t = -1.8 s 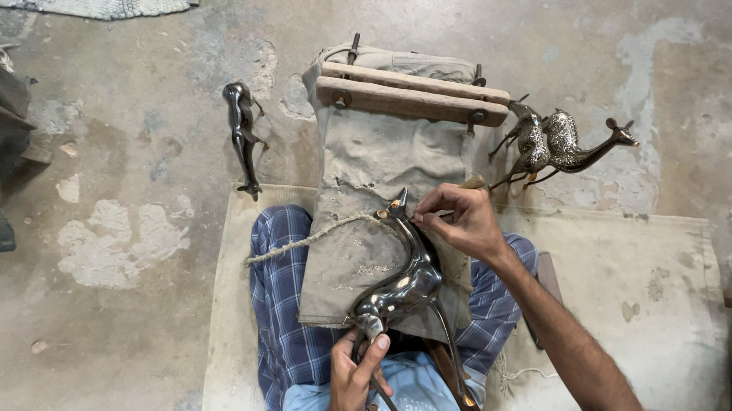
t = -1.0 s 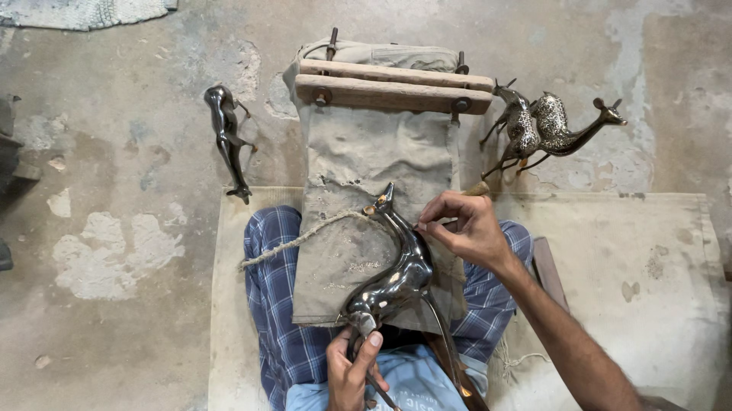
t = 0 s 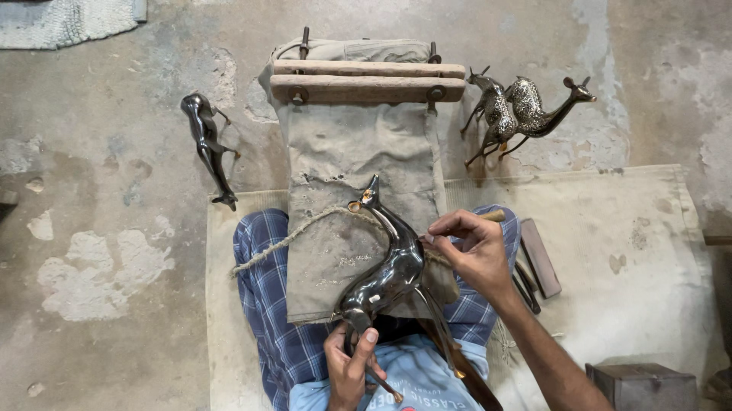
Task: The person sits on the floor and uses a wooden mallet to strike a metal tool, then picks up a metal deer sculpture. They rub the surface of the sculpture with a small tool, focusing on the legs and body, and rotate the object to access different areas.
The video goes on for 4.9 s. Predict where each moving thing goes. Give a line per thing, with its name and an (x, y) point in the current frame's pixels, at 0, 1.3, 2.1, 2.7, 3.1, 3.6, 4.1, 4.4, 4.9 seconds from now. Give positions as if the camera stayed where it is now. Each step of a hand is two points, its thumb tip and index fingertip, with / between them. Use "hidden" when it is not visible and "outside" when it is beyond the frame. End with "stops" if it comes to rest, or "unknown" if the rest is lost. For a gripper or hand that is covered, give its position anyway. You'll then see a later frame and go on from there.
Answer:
small wooden-handled metal tool: (467, 225) (473, 269) (473, 291) (472, 286) (492, 266) (421, 194) (413, 189) stops
right hand: (434, 237)/(432, 232) (435, 269)/(437, 264) (433, 286)/(435, 280) (437, 296)/(433, 290) (452, 281)/(447, 278) (394, 218)/(388, 211) (385, 215)/(378, 207) (384, 215)/(379, 207) (388, 218)/(385, 213)

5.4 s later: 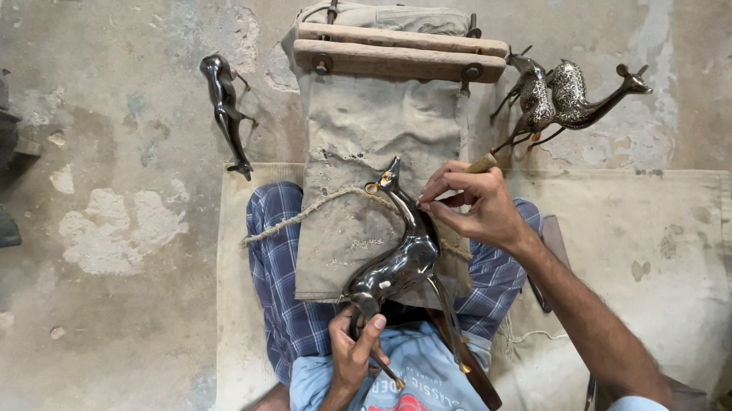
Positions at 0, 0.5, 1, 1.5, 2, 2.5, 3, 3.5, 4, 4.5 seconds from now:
small wooden-handled metal tool: (460, 179) (478, 196) (485, 203) (492, 222) (498, 236) (494, 247) (493, 257) (492, 270) (491, 278) (491, 286)
right hand: (427, 206)/(423, 200) (447, 217)/(440, 210) (449, 221)/(447, 213) (457, 235)/(455, 227) (457, 242)/(457, 235) (457, 247)/(456, 239) (454, 256)/(455, 246) (451, 264)/(452, 253) (449, 268)/(450, 257) (444, 275)/(449, 266)

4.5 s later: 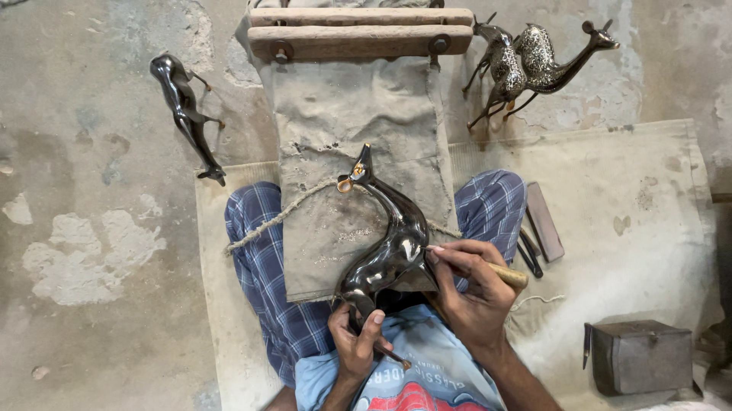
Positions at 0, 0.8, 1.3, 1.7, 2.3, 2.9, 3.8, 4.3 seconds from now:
smooth glossy dark metal deer sculpture: (399, 252) (394, 245) (420, 203) (413, 177) (402, 185) (399, 195) stops
small wooden-handled metal tool: (482, 265) (453, 243) (476, 176) (425, 117) (521, 122) (464, 161) stops
left hand: (378, 313)/(375, 311) (378, 313)/(376, 306) (401, 308)/(403, 235) (373, 275)/(353, 238) (369, 251)/(338, 230) (368, 257)/(346, 239) stops
right hand: (434, 260)/(438, 250) (422, 284)/(426, 257) (486, 211)/(469, 197) (441, 136)/(421, 136) (482, 132)/(513, 61) (425, 160)/(425, 149) stops

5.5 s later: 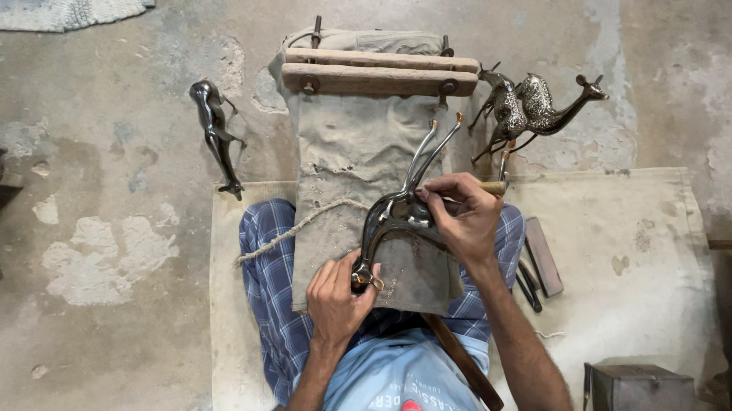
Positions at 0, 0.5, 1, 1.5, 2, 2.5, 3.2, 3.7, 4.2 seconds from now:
right hand: (428, 190)/(427, 183) (428, 191)/(427, 185) (429, 196)/(427, 191) (431, 199)/(428, 196) (434, 201)/(430, 200) (425, 199)/(426, 191) (425, 200)/(427, 193) (427, 202)/(425, 197) (431, 209)/(427, 203)

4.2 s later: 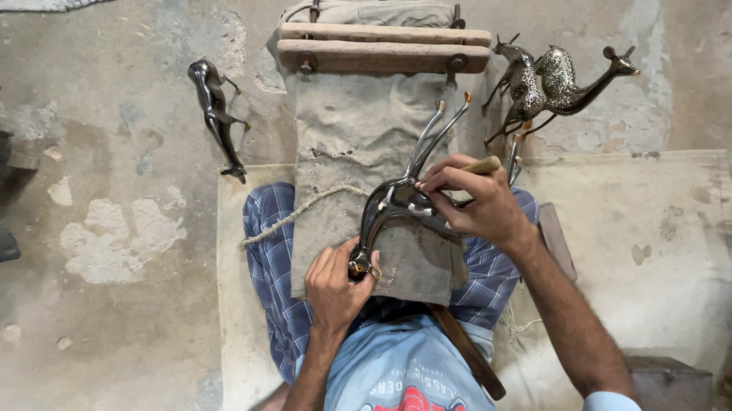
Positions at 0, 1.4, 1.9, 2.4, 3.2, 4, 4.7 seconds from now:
smooth glossy dark metal deer sculpture: (404, 199) (400, 198) (399, 198) (398, 198) (397, 185) (406, 168) (401, 170)
small wooden-handled metal tool: (462, 174) (462, 189) (462, 191) (458, 194) (505, 178) (486, 167) (470, 160)
left hand: (374, 254)/(357, 238) (375, 253)/(356, 238) (374, 252)/(357, 238) (374, 253)/(356, 238) (335, 246)/(326, 210) (346, 165)/(336, 154) (343, 166)/(334, 157)
right hand: (429, 195)/(425, 189) (424, 186)/(423, 179) (421, 189)/(423, 182) (417, 193)/(418, 184) (499, 173)/(505, 164) (447, 174)/(449, 160) (433, 165)/(433, 152)

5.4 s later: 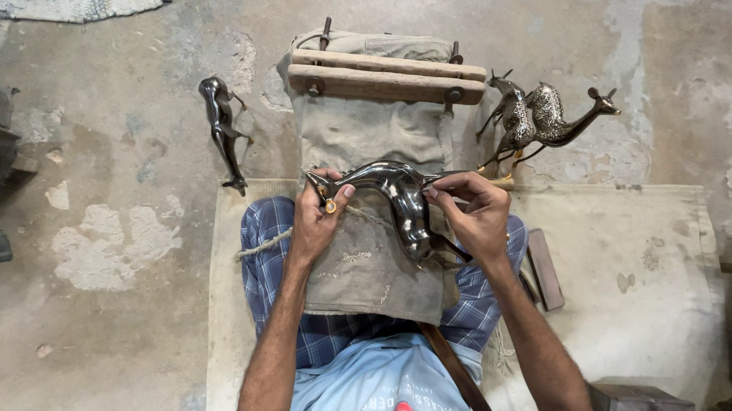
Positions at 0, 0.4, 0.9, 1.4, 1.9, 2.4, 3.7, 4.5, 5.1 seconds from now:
small wooden-handled metal tool: (471, 187) (471, 181) (470, 183) (472, 185) (475, 193) (476, 203) (467, 198) stops
right hand: (436, 191)/(435, 183) (438, 187)/(436, 180) (439, 193)/(435, 187) (439, 192)/(436, 188) (440, 201)/(438, 195) (440, 209)/(440, 203) (447, 226)/(439, 224) (439, 190)/(440, 178) (438, 191)/(439, 182)

